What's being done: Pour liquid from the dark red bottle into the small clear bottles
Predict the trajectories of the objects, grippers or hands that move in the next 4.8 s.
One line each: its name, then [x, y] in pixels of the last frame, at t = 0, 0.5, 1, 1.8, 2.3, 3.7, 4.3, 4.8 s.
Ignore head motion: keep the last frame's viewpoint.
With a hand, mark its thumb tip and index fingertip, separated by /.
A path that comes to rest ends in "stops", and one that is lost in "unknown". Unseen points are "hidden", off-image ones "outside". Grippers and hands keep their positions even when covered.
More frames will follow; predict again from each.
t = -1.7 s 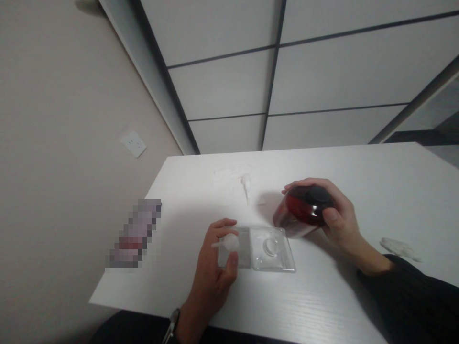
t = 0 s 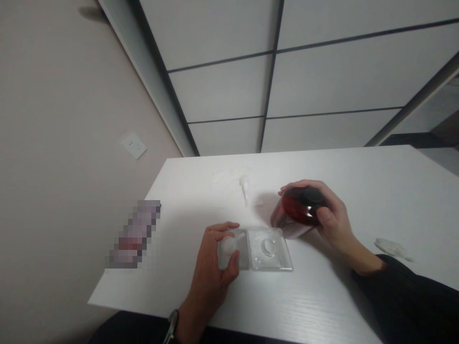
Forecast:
white pump dispenser head: [245, 185] [245, 185] [245, 185] [245, 185] [245, 185] [262, 220] [263, 238] [264, 240]
left hand: [235, 246]/[232, 240] [233, 244]/[230, 241] [233, 243]/[233, 235] [233, 243]/[231, 238] [235, 177]/[236, 172] [260, 231]/[256, 213] [257, 247]/[267, 233] [260, 250]/[271, 236]

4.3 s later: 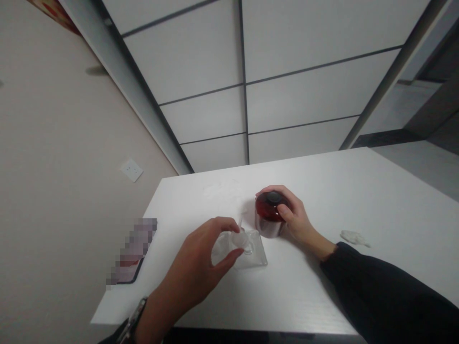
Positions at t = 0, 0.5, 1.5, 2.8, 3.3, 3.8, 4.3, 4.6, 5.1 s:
white pump dispenser head: [240, 239] [245, 242] [246, 245] [246, 245] [247, 248] stops
left hand: [234, 246]/[237, 233] [241, 251]/[246, 237] [243, 250]/[256, 222] [247, 269]/[245, 212] [248, 265]/[242, 212] [245, 268]/[244, 213] [243, 272]/[244, 213] [244, 274]/[245, 215] [247, 270]/[247, 214]

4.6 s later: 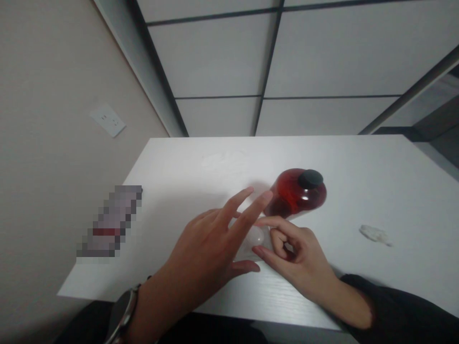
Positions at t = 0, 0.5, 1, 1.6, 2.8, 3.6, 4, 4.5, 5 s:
white pump dispenser head: [257, 236] [256, 237] [257, 237] [253, 225] stops
left hand: [246, 263]/[266, 197] [251, 259]/[270, 197] [255, 259]/[271, 199] [251, 249]/[261, 194] [234, 263]/[224, 209] [232, 256]/[220, 213] [235, 259]/[225, 220] [234, 258]/[214, 217] [216, 254]/[219, 220]
right hand: [252, 245]/[247, 229] [246, 246]/[248, 232] [246, 245]/[248, 236] [385, 238]/[348, 220] [274, 196]/[257, 196] [273, 193]/[257, 193] [274, 193]/[259, 193] [271, 200]/[259, 195] [272, 209]/[261, 194]

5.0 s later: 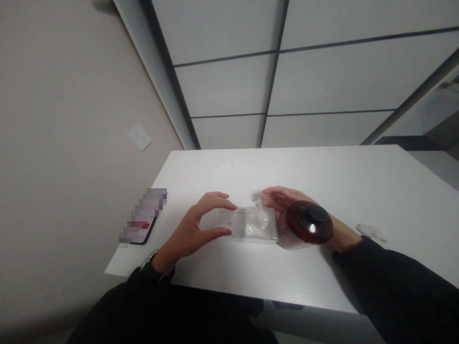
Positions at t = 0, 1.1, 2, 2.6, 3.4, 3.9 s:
white pump dispenser head: [224, 218] [217, 174] [227, 171] stops
left hand: [234, 232]/[234, 209] [215, 166]/[215, 159] [218, 159]/[213, 164] [271, 204]/[278, 184] [255, 225]/[278, 216] [256, 227]/[271, 224]
right hand: [275, 203]/[267, 193] [277, 189]/[264, 192] [277, 186]/[263, 193] [286, 180]/[268, 201] [286, 181]/[273, 212] [289, 180]/[271, 212]

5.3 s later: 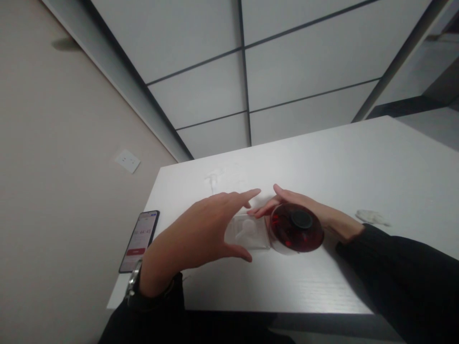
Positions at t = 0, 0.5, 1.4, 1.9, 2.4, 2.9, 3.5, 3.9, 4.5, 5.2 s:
white pump dispenser head: [248, 228] [249, 229] [250, 230] [250, 229] [245, 216] [243, 205] [242, 207] [227, 185] [227, 180] [227, 180]
left hand: [249, 261]/[262, 196] [254, 270]/[268, 193] [259, 282]/[270, 190] [245, 253]/[271, 196] [251, 224]/[252, 208] [255, 211]/[248, 200] [252, 212]/[250, 202] [225, 172]/[227, 168] stops

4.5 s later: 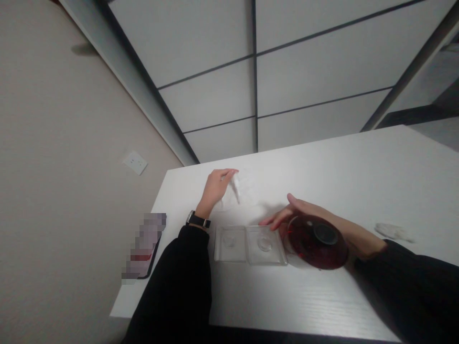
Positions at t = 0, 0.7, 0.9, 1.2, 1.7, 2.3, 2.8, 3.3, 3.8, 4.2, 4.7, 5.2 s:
white pump dispenser head: [235, 185] [236, 186] [235, 186] [234, 186] [235, 186] [249, 191] [257, 199] [258, 203] [261, 214] [248, 188] [238, 187] [244, 200]
left hand: [234, 171]/[239, 173] [235, 174]/[238, 175] [234, 174]/[237, 175] [238, 184]/[239, 175] [236, 180]/[238, 174] [255, 195]/[256, 175] [263, 210]/[266, 190] [266, 212]/[267, 197] [265, 223]/[276, 202] [251, 195]/[252, 174] [239, 181]/[240, 171] [258, 217]/[261, 184]
right hand: [282, 195]/[273, 233] [282, 194]/[273, 232] [282, 193]/[273, 232] [283, 195]/[273, 232] [282, 194]/[274, 233] [283, 191]/[274, 232] [283, 193]/[274, 232] [284, 192]/[274, 232] [282, 193]/[273, 231] [283, 194]/[273, 231] [284, 194]/[273, 233] [348, 224]/[277, 220]

